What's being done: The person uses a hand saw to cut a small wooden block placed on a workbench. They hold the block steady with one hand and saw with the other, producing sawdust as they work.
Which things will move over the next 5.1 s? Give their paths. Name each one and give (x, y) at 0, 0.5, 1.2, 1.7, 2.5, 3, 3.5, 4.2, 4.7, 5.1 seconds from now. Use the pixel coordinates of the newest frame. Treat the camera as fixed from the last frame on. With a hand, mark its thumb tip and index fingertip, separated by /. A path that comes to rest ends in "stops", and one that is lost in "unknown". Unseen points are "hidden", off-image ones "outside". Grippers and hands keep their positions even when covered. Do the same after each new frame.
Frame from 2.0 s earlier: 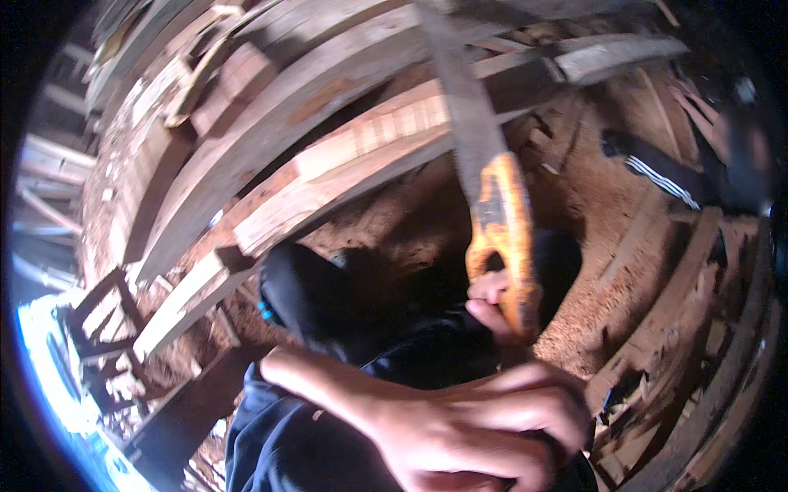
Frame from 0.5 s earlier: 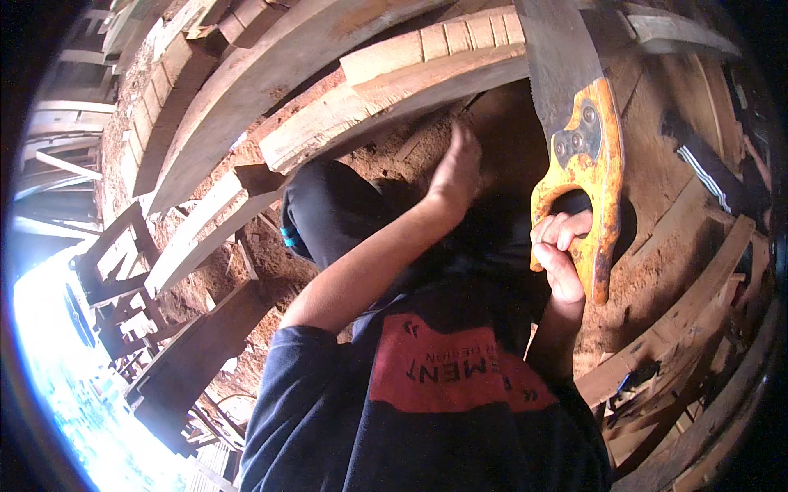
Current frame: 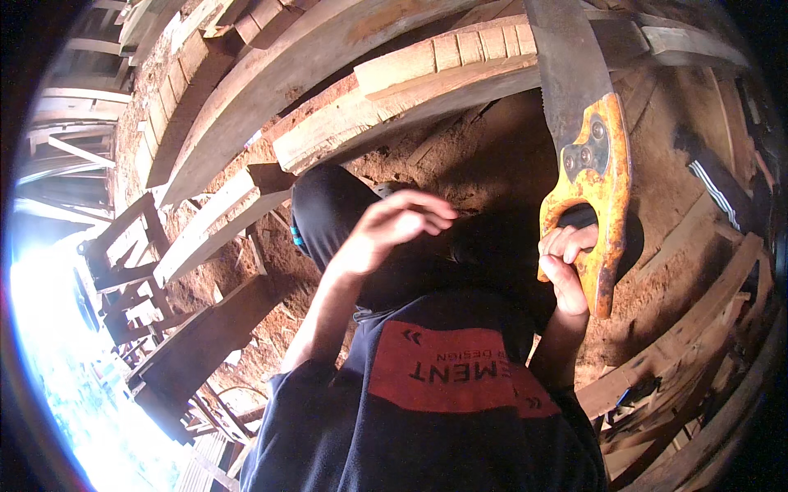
hand saw with yellow handle: (586, 129) (584, 131) (572, 119) (575, 118) (554, 109) (549, 113) (540, 114) (535, 113) (545, 113) (542, 115)
small wooden block with saw cuts: (449, 57) (449, 57) (449, 57) (461, 59) (444, 66) (432, 72) stops
left hand: (419, 221)/(445, 204) (218, 300)/(267, 280) (505, 108)/(444, 12) (507, 105)/(461, 16) (493, 91)/(449, 43) (473, 95)/(442, 50) (483, 107)/(436, 59) (461, 94)/(439, 53) stops
right hand: (538, 261)/(567, 253) (541, 260)/(570, 254) (536, 255)/(562, 248) (533, 255)/(560, 250) (519, 276)/(543, 263) (514, 288)/(547, 264) (508, 262)/(527, 251) (513, 253)/(523, 249) (527, 256)/(531, 257) (520, 253)/(530, 252)

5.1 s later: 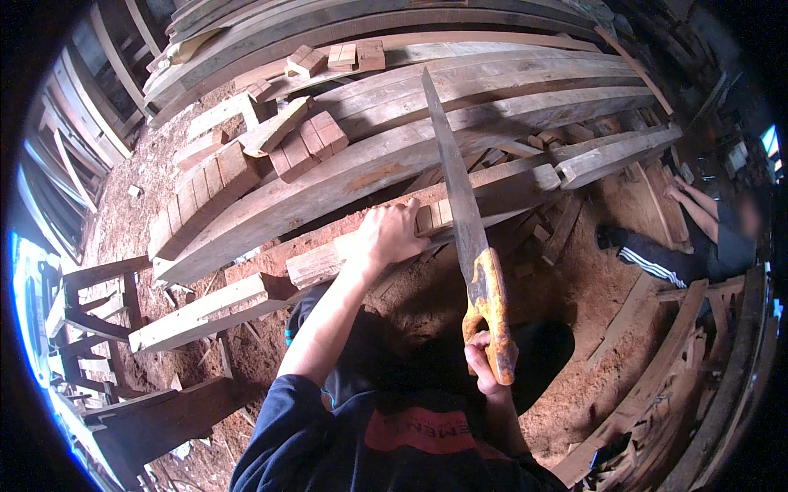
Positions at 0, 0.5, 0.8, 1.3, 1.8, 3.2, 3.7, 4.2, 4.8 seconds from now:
hand saw with yellow handle: (477, 252) (479, 252) (479, 252) (479, 253) (479, 254) (477, 252) (477, 251) (480, 258) (491, 296)
left hand: (423, 240)/(410, 208) (422, 240)/(409, 208) (423, 239)/(409, 208) (446, 246)/(409, 195) (446, 247)/(417, 170) (441, 228)/(411, 197) (440, 225)/(411, 194) (440, 226)/(415, 198) (434, 227)/(409, 200)
right hand: (466, 347)/(474, 346) (469, 348)/(474, 347) (468, 348)/(477, 342) (467, 347)/(473, 347) (468, 347)/(474, 347) (475, 363)/(479, 334) (455, 349)/(476, 350) (464, 358)/(483, 358) (482, 391)/(498, 391)

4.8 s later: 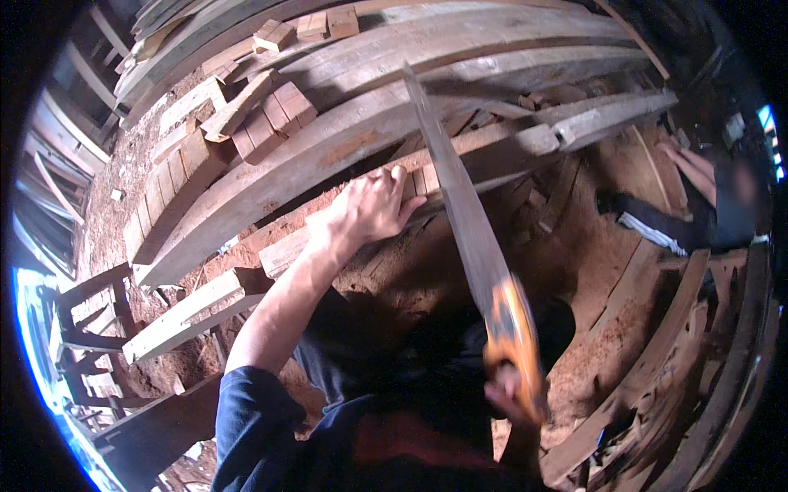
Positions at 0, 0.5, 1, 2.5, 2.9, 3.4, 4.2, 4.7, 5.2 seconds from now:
hand saw with yellow handle: (490, 273) (465, 196) (468, 195) (483, 267) (481, 266) (481, 265) (480, 264) (481, 265) (487, 266)
right hand: (484, 378)/(500, 378) (455, 311)/(477, 319) (455, 315)/(480, 325) (474, 375)/(495, 379) (473, 375)/(492, 377) (474, 374)/(493, 376) (472, 373)/(491, 376) (473, 374)/(491, 377) (477, 375)/(501, 375)

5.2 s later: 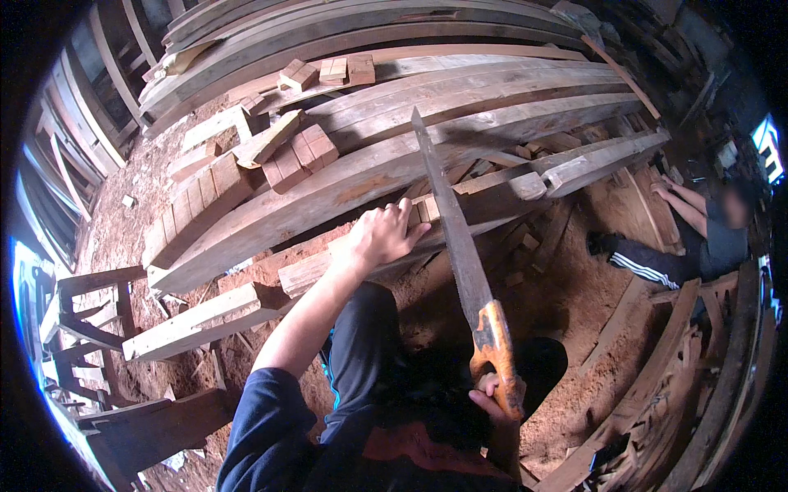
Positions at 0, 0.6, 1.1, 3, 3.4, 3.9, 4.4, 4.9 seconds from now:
hand saw with yellow handle: (477, 295) (473, 297) (467, 301) (457, 233) (477, 260) (478, 257) (536, 236) (543, 270)
small wooden block with saw cuts: (389, 224) (388, 225) (393, 223) (387, 228) (391, 228) (395, 225) (407, 222) (404, 215)
right hand: (468, 393)/(490, 392) (461, 394)/(478, 394) (456, 410)/(473, 393) (460, 343)/(466, 341) (474, 357)/(480, 357) (481, 360)/(485, 359) (511, 332)/(514, 329) (515, 363)/(515, 357)

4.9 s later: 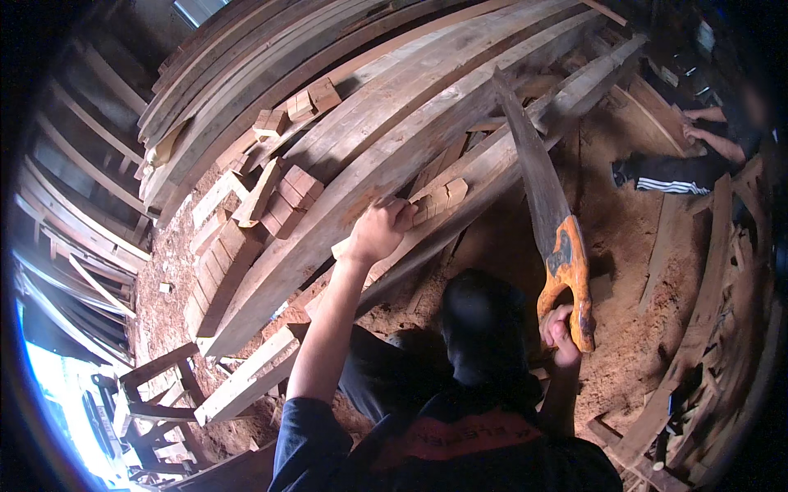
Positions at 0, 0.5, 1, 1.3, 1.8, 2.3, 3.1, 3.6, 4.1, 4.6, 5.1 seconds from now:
hand saw with yellow handle: (555, 225) (548, 223) (494, 210) (473, 213) (476, 214) (511, 210) (483, 219) (486, 221) (471, 216) (481, 214) (487, 215)
small wooden block with saw cuts: (401, 218) (406, 223) (402, 226) (401, 229) (401, 229) (411, 230) (414, 238) stops
left hand: (415, 212)/(407, 209) (428, 222)/(409, 205) (429, 220)/(408, 210) (429, 220)/(409, 212) (429, 221)/(411, 206) (438, 226)/(412, 208) (449, 236)/(413, 213) stops
right hand: (553, 330)/(553, 322) (548, 341)/(556, 330) (496, 330)/(514, 322) (491, 322)/(506, 315) (492, 323)/(509, 318) (512, 333)/(533, 329) (509, 321)/(520, 313) (510, 321)/(526, 312) (493, 322)/(507, 318) (490, 329)/(506, 323) (500, 331)/(514, 322)

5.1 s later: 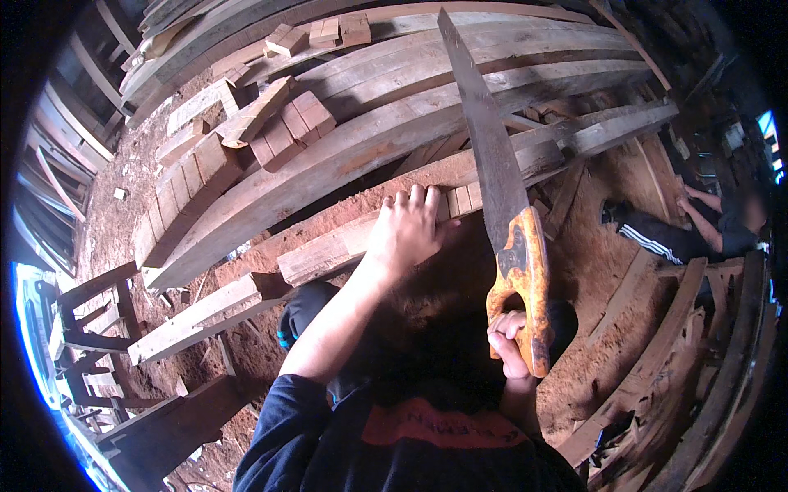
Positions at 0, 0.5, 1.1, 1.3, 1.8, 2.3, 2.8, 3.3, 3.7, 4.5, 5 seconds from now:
hand saw with yellow handle: (510, 218) (488, 217) (482, 212) (478, 207) (485, 193) (485, 219) (497, 225) (504, 241) (507, 259) (505, 251) (502, 259)
small wooden block with saw cuts: (414, 213) (410, 215) (408, 212) (404, 210) (404, 206) (406, 207) (411, 199) (411, 194) (411, 194) (408, 196) (405, 187)
left hand: (456, 224)/(427, 191) (455, 225)/(427, 186) (445, 235)/(406, 182) (416, 221)/(400, 187) (445, 227)/(412, 185) (420, 217)/(412, 191) (448, 223)/(421, 180) (457, 202)/(423, 170) (456, 196)/(420, 172) stops
right hand: (488, 337)/(507, 333) (477, 323)/(490, 323) (471, 340)/(481, 315) (466, 328)/(478, 315) (486, 303)/(494, 302) (480, 326)/(490, 329) (491, 332)/(497, 329) (496, 343)/(503, 341) (499, 343)/(502, 338) (481, 333)/(484, 331) (481, 327)/(490, 328)

